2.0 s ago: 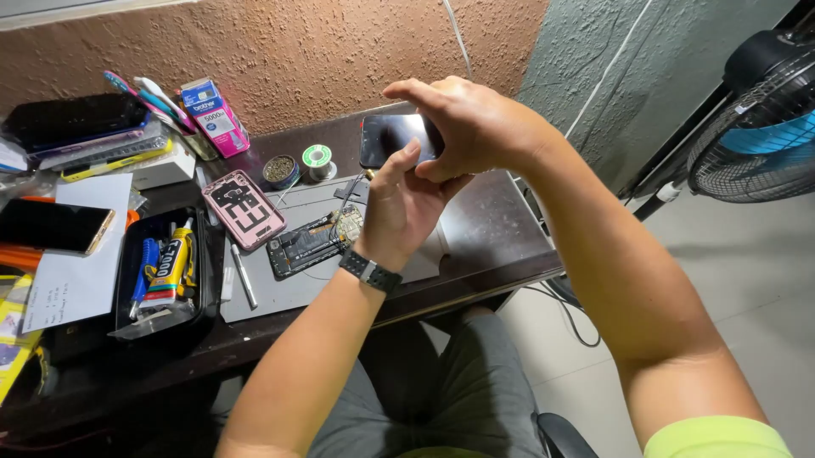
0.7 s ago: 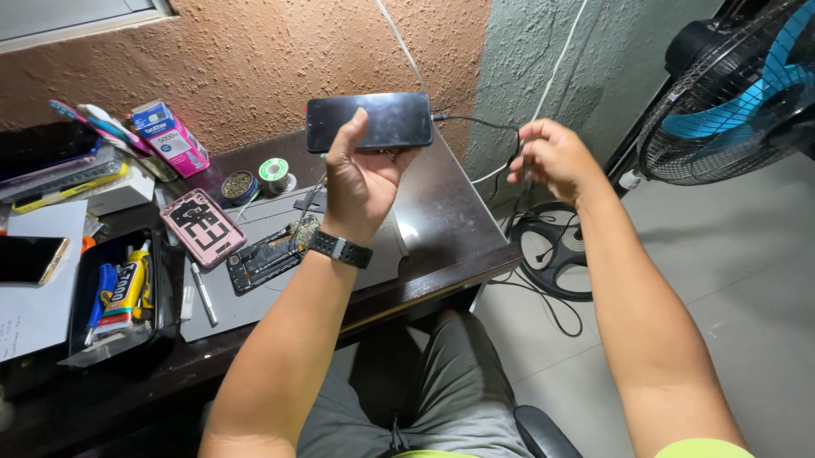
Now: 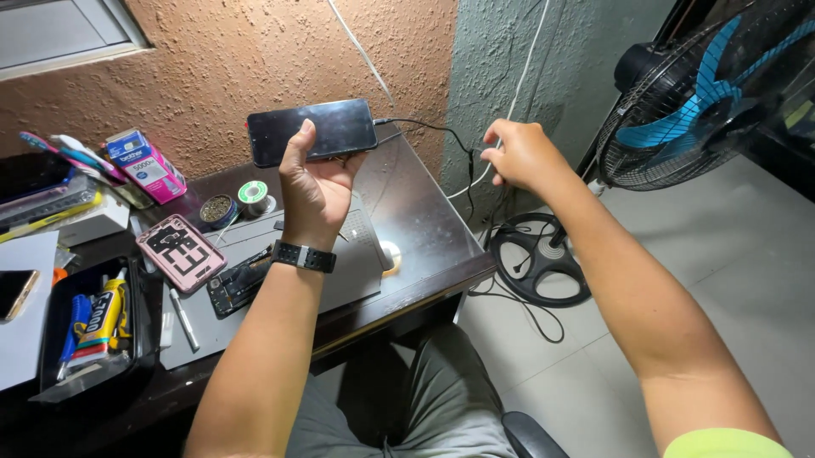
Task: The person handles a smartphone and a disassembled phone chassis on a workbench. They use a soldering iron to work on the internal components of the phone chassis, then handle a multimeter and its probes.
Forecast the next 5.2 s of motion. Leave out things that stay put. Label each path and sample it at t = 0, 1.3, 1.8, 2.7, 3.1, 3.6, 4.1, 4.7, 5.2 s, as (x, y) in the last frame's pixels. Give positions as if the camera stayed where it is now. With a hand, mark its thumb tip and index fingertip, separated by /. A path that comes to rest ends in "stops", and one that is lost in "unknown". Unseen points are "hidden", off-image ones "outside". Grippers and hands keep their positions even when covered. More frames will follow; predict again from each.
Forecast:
black smartphone with blue edge: (312, 132) (343, 158) (365, 172) (377, 178) stops
black multi-head charging cable: (470, 153) (434, 161) (389, 179) (392, 190) stops
left hand: (304, 120)/(315, 115) (338, 144)/(349, 138) (365, 167)/(368, 149) (325, 158)/(359, 158) stops
right hand: (485, 154)/(484, 147) (429, 162)/(430, 166) (391, 212)/(381, 133) (403, 199)/(383, 145) (406, 205)/(385, 146) (408, 207)/(384, 147) (407, 202)/(381, 147) (406, 203)/(383, 147) (404, 201)/(373, 147)

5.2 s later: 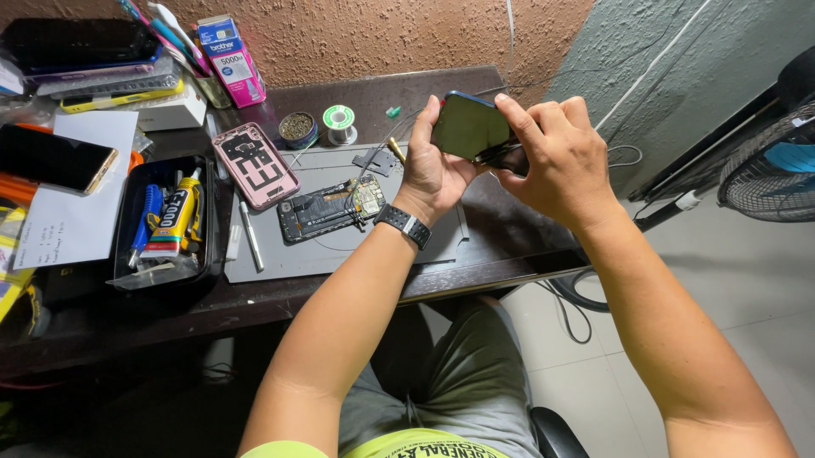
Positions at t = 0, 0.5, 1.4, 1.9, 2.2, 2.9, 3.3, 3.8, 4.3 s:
black smartphone with blue edge: (484, 132) (484, 133) (485, 132) (500, 126) (602, 63) (620, 70) (612, 117) (566, 139) (560, 113)
black multi-head charging cable: (497, 151) (498, 152) (500, 149) (527, 149) (618, 101) (628, 105) (620, 146) (572, 161) (568, 137)
thin black power lead: (396, 129) (396, 129) (396, 129) (396, 129) (541, 82) (531, 77) (521, 79) (540, 68) (554, 56)
left hand: (433, 96)/(469, 107) (433, 98)/(472, 110) (434, 98)/(472, 108) (447, 91)/(481, 99) (485, 90)/(491, 97) (481, 90)/(482, 93) (478, 89)/(478, 84) (502, 86)/(497, 85) (519, 80)/(515, 76)
right hand: (506, 168)/(500, 98) (507, 171)/(503, 101) (510, 169)/(504, 99) (526, 155)/(530, 88) (609, 109)/(652, 38) (624, 112)/(660, 52) (615, 159)/(642, 104) (570, 172)/(586, 128) (562, 151)/(585, 106)

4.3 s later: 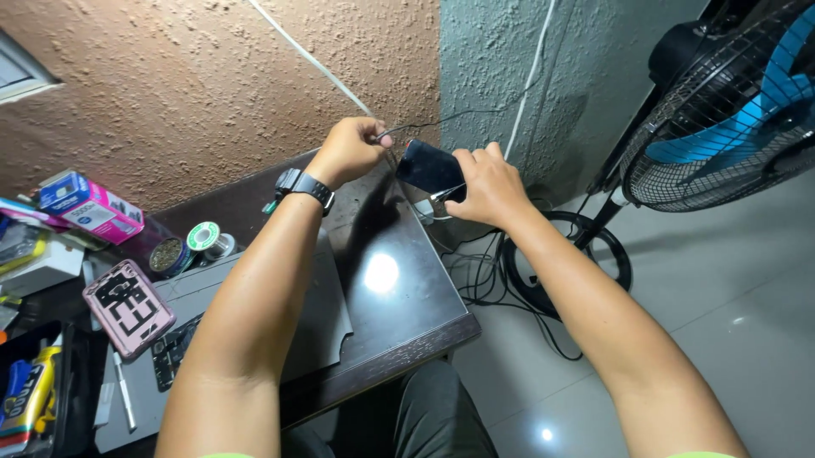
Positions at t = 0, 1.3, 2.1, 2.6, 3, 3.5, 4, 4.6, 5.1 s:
black smartphone with blue edge: (434, 170) (289, 157) (240, 179) (214, 194) (218, 197) (222, 193) (242, 185) stops
black multi-head charging cable: (450, 192) (306, 174) (262, 192) (236, 204) (236, 205) (246, 200) (263, 191) stops
thin black power lead: (386, 132) (394, 123) (328, 125) (352, 181) stops
left hand: (388, 147)/(385, 142) (365, 139)/(373, 128) (273, 138)/(288, 119) (194, 226)/(205, 177) (216, 221)/(212, 183) (216, 219)/(218, 174) (238, 207)/(237, 167) (234, 209)/(229, 169) (236, 209)/(230, 175)
right hand: (447, 207)/(457, 157) (293, 208)/(293, 158) (284, 203)/(273, 162) (239, 211)/(220, 176) (239, 215)/(219, 180) (248, 212)/(230, 175) (265, 206)/(251, 171) (264, 205)/(257, 174) (265, 205)/(258, 175)

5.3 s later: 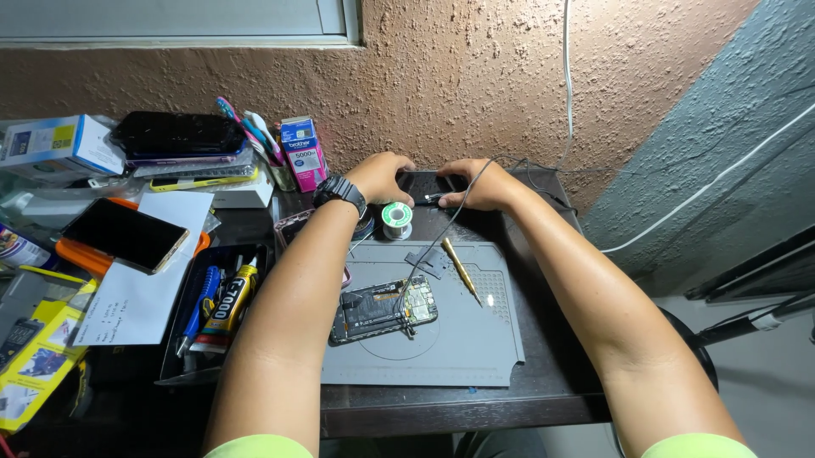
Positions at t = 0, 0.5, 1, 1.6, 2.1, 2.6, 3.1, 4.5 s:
black multi-head charging cable: (443, 198) (445, 197) (493, 216) (516, 233) (533, 235) stops
gold precision screwdriver: (461, 270) (461, 270) (461, 270) (461, 270) (461, 270) (464, 281) (498, 296) (520, 327)
left hand: (412, 202)/(415, 168) (413, 202)/(416, 167) (413, 176)/(412, 153) (461, 232)/(467, 215) (476, 268)/(486, 240) (438, 381)/(446, 367) (433, 393)/(438, 388) (437, 402)/(445, 401)
right hand: (440, 205)/(438, 176) (443, 196)/(444, 169) (493, 223)/(490, 215) (525, 239)/(523, 229) (562, 262)/(551, 250) (482, 287)/(473, 280) (510, 311)/(508, 298) (531, 337)/(524, 327)

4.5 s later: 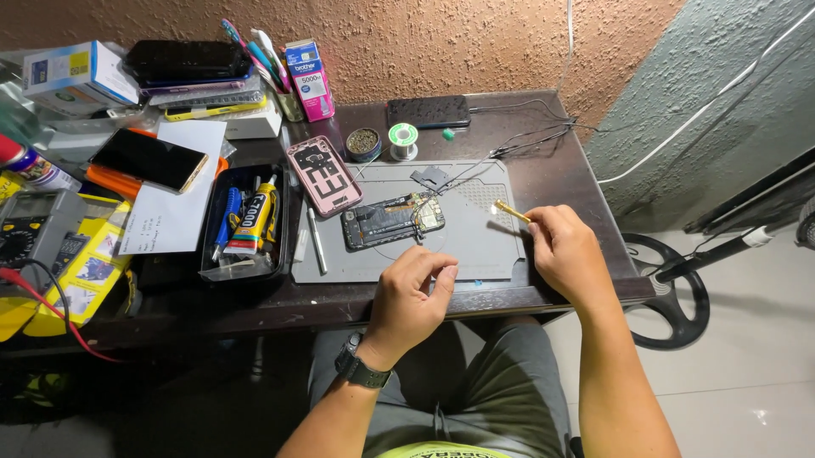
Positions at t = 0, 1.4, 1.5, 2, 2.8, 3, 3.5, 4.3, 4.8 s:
gold precision screwdriver: (523, 218) (518, 224) (514, 227) (515, 229) (516, 224) (516, 225) (516, 224) (483, 225) (488, 227)
pink and blue Brother ink box: (309, 80) (307, 72) (305, 74) (313, 89) (292, 110) (293, 115) (286, 110) stops
small round blue tin: (363, 145) (363, 145) (363, 145) (363, 145) (363, 145) (363, 145) (363, 145) (367, 140) (360, 125)
left hand: (452, 267)/(458, 265) (319, 84)/(314, 58) (319, 91)/(315, 48) (309, 62)/(320, 55) (292, 89)/(289, 80) (294, 87)/(297, 89) (358, 131)/(356, 113) (374, 150)/(376, 129) (367, 140)/(368, 112)
right hand: (533, 226)/(526, 218) (531, 236)/(523, 230) (528, 239)/(521, 231) (529, 239)/(520, 231) (530, 234)/(522, 228) (530, 234)/(521, 228) (528, 234)/(521, 229) (489, 232)/(484, 227) (512, 222)/(505, 213)

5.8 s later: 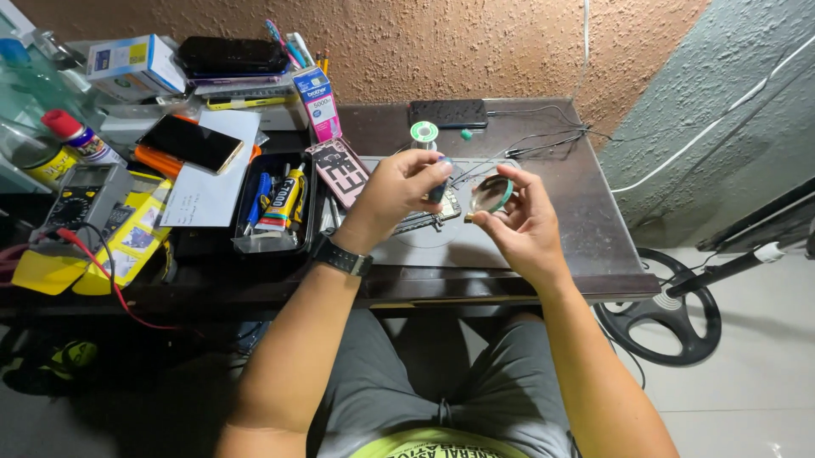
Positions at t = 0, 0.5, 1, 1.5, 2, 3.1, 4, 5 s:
small round blue tin: (437, 182) (431, 212) (436, 219) (421, 222) (400, 228) outside (38, 214) hidden
round green tin lid: (493, 195) (462, 202) (448, 216) (434, 221) (411, 224) outside (35, 207) hidden
left hand: (451, 164)/(447, 158) (440, 234)/(435, 163) (442, 246)/(415, 166) (426, 238)/(416, 194) (400, 237)/(388, 197) outside (4, 219)/outside (417, 166)/(414, 148)
right hand: (477, 215)/(502, 167) (458, 232)/(460, 173) (449, 252)/(436, 197) (437, 254)/(424, 201) (411, 258)/(402, 205) (376, 226)/(376, 207) (367, 236)/(362, 233) (491, 220)/(488, 213)

